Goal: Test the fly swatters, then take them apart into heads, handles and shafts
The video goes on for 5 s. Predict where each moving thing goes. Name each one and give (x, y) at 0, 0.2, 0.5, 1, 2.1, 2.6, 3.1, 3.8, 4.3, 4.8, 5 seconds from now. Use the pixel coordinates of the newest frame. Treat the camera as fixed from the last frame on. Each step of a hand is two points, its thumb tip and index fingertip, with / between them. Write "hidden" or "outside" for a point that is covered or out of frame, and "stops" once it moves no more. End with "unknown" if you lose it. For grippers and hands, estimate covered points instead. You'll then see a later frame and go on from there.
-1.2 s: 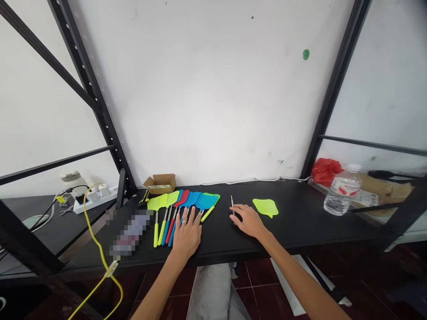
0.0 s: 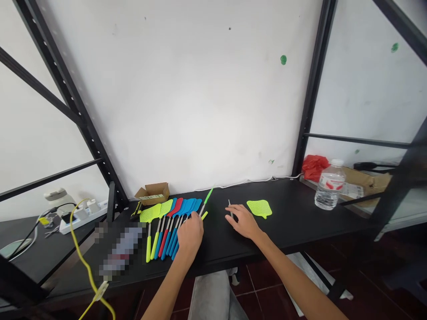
metal shaft: (230, 208) (228, 209) (228, 209) (228, 209) (208, 209) (209, 210) stops
green swatter head: (208, 196) (225, 184) (230, 189) (215, 189) (231, 190) (228, 192) (241, 190) (234, 201) stops
green swatter handle: hidden hidden (228, 216) hidden hidden hidden (211, 226) stops
metal shaft: (202, 211) (219, 203) (228, 209) (217, 214) (244, 225) (243, 228) (246, 227) (252, 236) (219, 218) (203, 220) (203, 216)
left hand: (200, 217)/(197, 220) (218, 215)/(216, 215) (231, 218)/(231, 220) (221, 217)/(222, 228) (210, 219)/(210, 212) (213, 221)/(213, 216) (215, 224)/(218, 220) (215, 224)/(217, 220) (212, 222)/(214, 217) stops
right hand: (228, 215)/(225, 209) (232, 205)/(227, 204) (229, 201)/(227, 205) (218, 196)/(218, 203) (238, 203)/(235, 207) (237, 203)/(235, 207) (246, 201)/(248, 204) (251, 203)/(255, 211) (223, 209)/(222, 201) (220, 220)/(216, 216) (217, 224)/(213, 219)

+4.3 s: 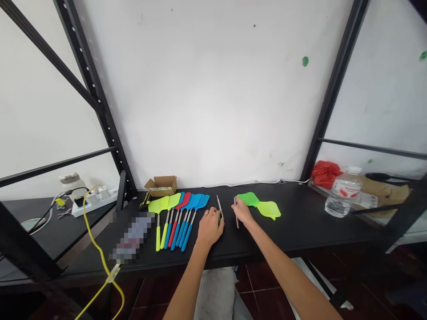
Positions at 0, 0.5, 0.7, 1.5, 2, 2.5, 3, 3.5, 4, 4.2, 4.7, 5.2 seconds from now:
metal shaft: (220, 207) (220, 207) (225, 207) (254, 210) stops
metal shaft: (236, 213) (223, 213) (226, 209) (257, 211) stops
blue swatter head: (203, 201) (203, 201) (203, 201) (205, 197) (245, 194) (249, 194) (251, 193) (255, 193) (260, 193) (262, 193) stops
blue swatter handle: (187, 237) (187, 237) (187, 237) hidden hidden (253, 265) (229, 237) (212, 217) hidden hidden hidden hidden
metal shaft: (193, 217) (193, 217) (193, 217) (200, 212) (243, 214) (250, 222) (256, 228) stops
left hand: (221, 218)/(222, 214) (218, 218)/(220, 211) (220, 218)/(221, 212) (200, 216)/(196, 220) (248, 222)/(245, 221) (255, 224)/(254, 232) (216, 225)/(213, 219) (216, 218)/(216, 209) (220, 222)/(221, 214) stops
right hand: (232, 206)/(230, 199) (228, 217)/(224, 213) (226, 221)/(222, 215) (231, 212)/(229, 214) (243, 202)/(238, 204) (248, 200)/(245, 202) (252, 200)/(250, 201) (255, 201)/(252, 202) (259, 201)/(257, 205) (260, 202)/(259, 207) (263, 201)/(262, 210) (262, 199)/(259, 208)

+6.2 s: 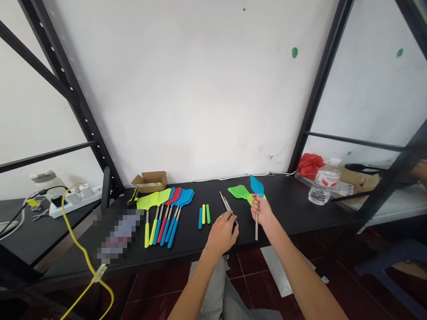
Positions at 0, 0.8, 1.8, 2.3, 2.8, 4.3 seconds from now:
metal shaft: (225, 203) (222, 203) (239, 205) (239, 205) hidden (237, 202)
metal shaft: (228, 204) (225, 204) (246, 208) (246, 208) hidden (242, 205)
blue swatter head: (257, 186) (256, 185) (253, 175) (280, 163) (245, 193) (260, 197)
metal shaft: (257, 221) (261, 226) (251, 235) (267, 252) (244, 249) (226, 246)
left hand: (237, 225)/(239, 217) (238, 224)/(238, 216) (251, 274)/(253, 304) unknown
right hand: (256, 194)/(255, 196) (256, 194)/(255, 196) (252, 183)/(252, 183) (276, 172)/(276, 172) (244, 207)/(242, 216) (247, 209)/(247, 203)

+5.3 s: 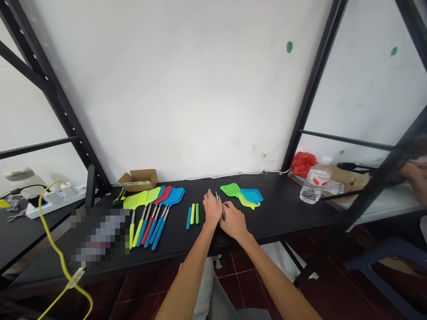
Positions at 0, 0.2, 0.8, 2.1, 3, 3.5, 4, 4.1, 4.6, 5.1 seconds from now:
metal shaft: (219, 203) (219, 205) (236, 209) (236, 209) (236, 209) (236, 209) (236, 209) (239, 209) (218, 205) (208, 215)
metal shaft: (222, 205) (221, 206) (239, 209) (239, 209) (239, 209) (239, 209) (239, 209) (242, 209) (220, 205) (209, 215)
metal shaft: (217, 200) (217, 205) (234, 210) (234, 210) (234, 210) (234, 210) (234, 210) (237, 210) (216, 205) (206, 215)
blue swatter head: (177, 196) (177, 196) (177, 196) (221, 177) (222, 191) (208, 199) (248, 189) stops
blue swatter handle: (158, 235) (158, 235) hidden hidden (181, 219) stops
metal shaft: (166, 213) (166, 213) (166, 213) (216, 204) (239, 240) (239, 262) (274, 278) (274, 267) (258, 232) (218, 214)
left hand: (216, 199)/(211, 190) (211, 201)/(211, 192) (169, 220)/(162, 222) (219, 205)/(219, 218) (187, 218)/(181, 208) (212, 204)/(220, 211) (242, 191)/(239, 200) (240, 200)/(236, 200) (232, 226)/(236, 218) (208, 226)/(211, 214)
right hand: (220, 214)/(219, 209) (216, 215)/(217, 207) (212, 214)/(212, 210) (217, 188)/(216, 195) (227, 207)/(226, 214) (227, 230)/(229, 244) (259, 235)/(254, 245) (260, 233)/(255, 239) (245, 207)/(245, 199) (216, 201)/(213, 195)

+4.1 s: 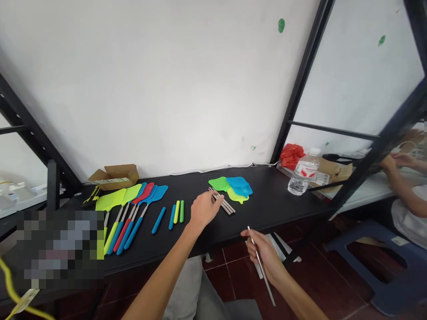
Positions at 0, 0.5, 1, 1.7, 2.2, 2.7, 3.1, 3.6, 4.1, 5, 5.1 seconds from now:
metal shaft: (225, 206) (204, 203) (196, 214) (184, 215) stops
metal shaft: (229, 206) (206, 203) (198, 213) (186, 215) stops
metal shaft: (223, 207) (201, 203) (189, 216) (181, 216) stops
blue swatter handle: (159, 220) (159, 220) (159, 220) (159, 220) (159, 220) (159, 220) (159, 220) (162, 217) (169, 216) stops
metal shaft: (262, 266) (246, 230) (205, 211) (208, 215) stops
blue swatter head: (159, 193) (159, 193) (159, 193) (168, 181) (208, 172) (197, 174) (222, 155) (216, 179) (212, 178) (206, 173) (208, 168)
blue swatter handle: (133, 233) (133, 233) (133, 233) (158, 217) (204, 208) (184, 219) (162, 231) (156, 218) (163, 219) (160, 221) (160, 221)
metal shaft: (145, 210) (145, 210) (145, 210) (161, 202) (203, 194) (193, 195) (221, 191) (226, 215) (209, 222) (237, 247) (245, 252)
left hand: (227, 197)/(224, 197) (218, 225)/(223, 216) (192, 227)/(196, 213) (157, 220)/(154, 226) (205, 212)/(203, 212) unknown
right hand: (248, 231)/(242, 237) (233, 204)/(233, 195) (202, 198)/(200, 192) (200, 196)/(197, 193) (203, 188)/(200, 191) (190, 185)/(193, 189) (218, 171)/(217, 172) (217, 191)/(215, 194) (209, 193)/(208, 197) (232, 210)/(233, 222) (238, 214)/(238, 226)

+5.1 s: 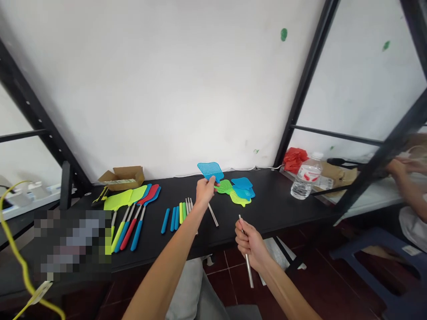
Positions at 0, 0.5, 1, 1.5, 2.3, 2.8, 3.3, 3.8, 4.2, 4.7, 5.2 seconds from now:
metal shaft: (213, 215) (213, 215) (211, 202) (191, 219) (192, 213) stops
blue swatter head: (211, 171) (233, 187) stops
blue swatter handle: (165, 221) (167, 217) (169, 214) (168, 222) stops
metal shaft: (246, 252) (254, 236) (215, 202) (193, 225) stops
blue swatter head: (157, 194) (157, 194) (157, 194) (157, 194) (203, 180) (220, 178) (209, 175) (230, 171) (216, 184) (196, 208) (216, 166)
blue swatter handle: (137, 236) (137, 236) (137, 236) (158, 228) (193, 217) (214, 218) (202, 220) (161, 218) (164, 225) stops
metal shaft: (143, 213) (143, 213) (143, 213) (143, 213) (196, 200) (216, 199) (203, 197) (229, 212) (223, 232) (224, 264) (245, 267)
left hand: (218, 177)/(221, 186) (193, 198)/(192, 197) (179, 227)/(173, 213) (145, 227)/(139, 229) (188, 223)/(190, 214) (212, 226)/(215, 239) (194, 234)/(204, 251) (158, 226)/(156, 226) (164, 231)/(167, 226) (202, 218)/(204, 231) (225, 172)/(225, 183)
right hand: (240, 215)/(240, 227) (248, 212)/(244, 208) (216, 211)/(210, 196) (193, 216)/(193, 205) (198, 201)/(195, 199) (213, 193)/(214, 197) (207, 187)/(209, 191) (225, 192)/(221, 191) (215, 205)/(212, 212) (206, 230)/(205, 244) (235, 235)/(230, 247)

